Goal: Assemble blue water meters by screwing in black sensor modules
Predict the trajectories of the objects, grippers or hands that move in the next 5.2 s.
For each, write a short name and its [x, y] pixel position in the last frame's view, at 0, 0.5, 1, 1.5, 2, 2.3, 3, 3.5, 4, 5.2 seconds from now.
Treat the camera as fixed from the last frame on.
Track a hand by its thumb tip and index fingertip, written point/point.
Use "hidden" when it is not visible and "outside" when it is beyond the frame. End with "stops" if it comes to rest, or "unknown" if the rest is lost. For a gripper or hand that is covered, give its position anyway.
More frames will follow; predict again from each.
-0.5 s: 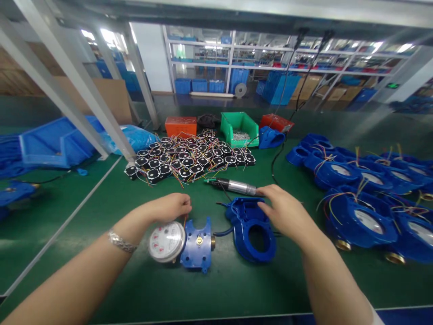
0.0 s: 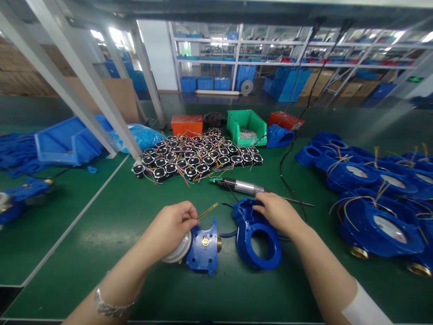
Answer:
blue plastic meter housing: [256, 234] [237, 210] [208, 233] [207, 233] [205, 232] [206, 228] [206, 225] [200, 227] [194, 232] [213, 252]
water meter body with white dial: [189, 247] [198, 248] [200, 243] [203, 239] [201, 239] [197, 259] [194, 257] [181, 244] [181, 244] [207, 261]
left hand: [197, 220]/[195, 223] [199, 222]/[202, 227] [201, 226]/[197, 232] [203, 228]/[199, 233] [202, 227]/[198, 229] [204, 223]/[202, 224] [203, 219]/[202, 220] [172, 189]/[179, 190] [176, 217]/[185, 200] [192, 268]/[186, 237]
right hand: [255, 207]/[256, 204] [239, 197]/[237, 198] [230, 213]/[227, 204] [229, 215]/[226, 205] [226, 215]/[223, 206] [227, 214]/[224, 204] [225, 213]/[223, 205] [221, 215]/[220, 203] [199, 220]/[211, 204] [241, 207]/[241, 208]

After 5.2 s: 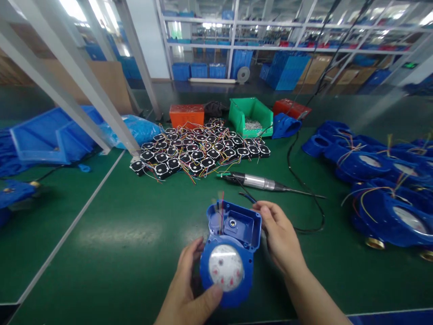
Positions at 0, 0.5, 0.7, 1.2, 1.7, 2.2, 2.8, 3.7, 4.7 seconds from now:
water meter body with white dial: [227, 265] [232, 270] [232, 270] [231, 271] [231, 270] [230, 270] [232, 269] [239, 270] [238, 269]
blue-handled cutting pliers: [249, 198] [249, 198] [249, 198] [249, 198] [249, 198] [249, 198] [249, 198] [258, 205] hidden
left hand: [214, 276]/[200, 238] [240, 249]/[224, 201] [236, 248]/[223, 202] [233, 246]/[221, 204] [233, 246]/[222, 205] [233, 246]/[220, 205] [231, 243]/[227, 203] [234, 246]/[222, 200] [216, 228]/[220, 208]
right hand: [261, 205]/[256, 205] [251, 226]/[246, 219] [249, 225]/[244, 219] [261, 220]/[239, 214] [255, 233]/[251, 214] [252, 233]/[250, 214] [247, 239]/[250, 212] [262, 219]/[260, 212] [261, 237]/[261, 215]

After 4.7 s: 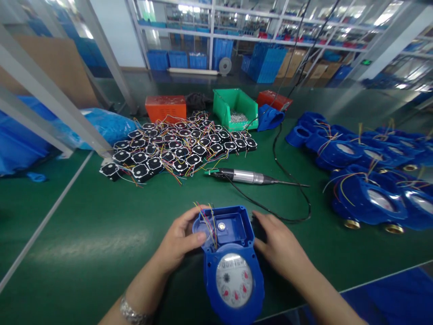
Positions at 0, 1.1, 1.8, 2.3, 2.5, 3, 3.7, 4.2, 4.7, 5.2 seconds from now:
blue plastic meter housing: [229, 260] [230, 260] [230, 260] [230, 256] [230, 251] [231, 241] [232, 243] [232, 250] [230, 268] [224, 261]
water meter body with white dial: [233, 277] [233, 277] [233, 277] [234, 276] [234, 273] [234, 260] [234, 264] [234, 273] [232, 284] [228, 281]
blue-handled cutting pliers: hidden [233, 204] [232, 203] [251, 219] [256, 223] [267, 232] [267, 232] [267, 232] [267, 232] hidden
black sensor module with wires: [251, 144] [251, 144] [251, 144] [251, 144] [251, 144] [250, 143] [258, 154] [264, 154] [233, 224] [232, 226]
left hand: [207, 234]/[210, 210] [207, 234]/[212, 209] [207, 234]/[211, 209] [207, 230]/[212, 207] [223, 232]/[223, 207] [216, 236]/[223, 235] [213, 235]/[218, 236] [204, 237]/[203, 222] [206, 242]/[208, 242] [196, 268]/[182, 304]
right hand: [254, 233]/[252, 211] [242, 220]/[239, 181] [247, 218]/[240, 179] [247, 214]/[243, 198] [243, 219]/[241, 210] [250, 142]/[257, 140] [256, 152]/[263, 152] [264, 158]/[267, 151] [241, 236]/[236, 224] [241, 235]/[231, 225]

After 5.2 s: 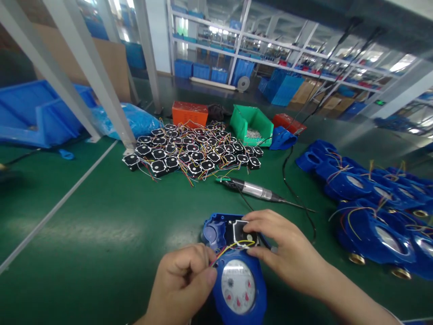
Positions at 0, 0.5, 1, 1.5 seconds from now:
left hand: [215, 264]/[196, 296] [211, 261]/[201, 281] [214, 261]/[205, 282] [202, 224]/[201, 227]
right hand: [251, 245]/[244, 232] [252, 244]/[241, 230] [251, 244]/[242, 233] [256, 234]/[245, 233]

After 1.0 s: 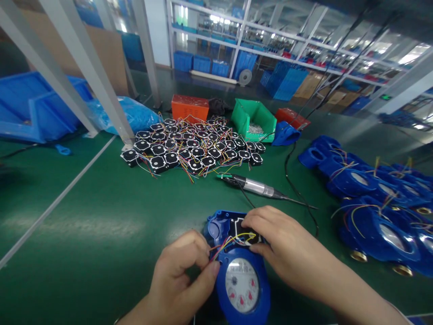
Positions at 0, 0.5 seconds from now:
black sensor module with wires: [245, 232] [250, 239]
left hand: [215, 261]/[206, 283] [203, 223]/[202, 226]
right hand: [253, 243]/[243, 231] [258, 233]/[247, 232]

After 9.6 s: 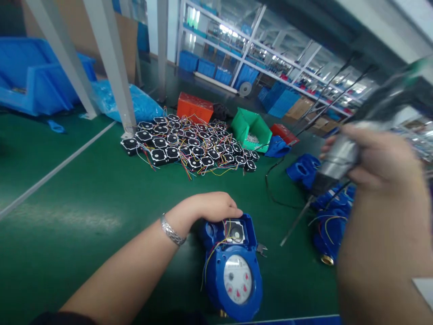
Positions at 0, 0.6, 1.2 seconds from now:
blue plastic meter housing: [232, 263] [234, 262] [252, 256]
water meter body with white dial: [237, 277] [238, 278] [253, 268]
silver and black electric screwdriver: [345, 152] [274, 200] [285, 204]
left hand: [245, 214]/[235, 222] [211, 228]/[206, 208] [254, 255]/[241, 221]
right hand: [333, 137]/[322, 142] [267, 194]/[272, 191] [263, 254]/[264, 220]

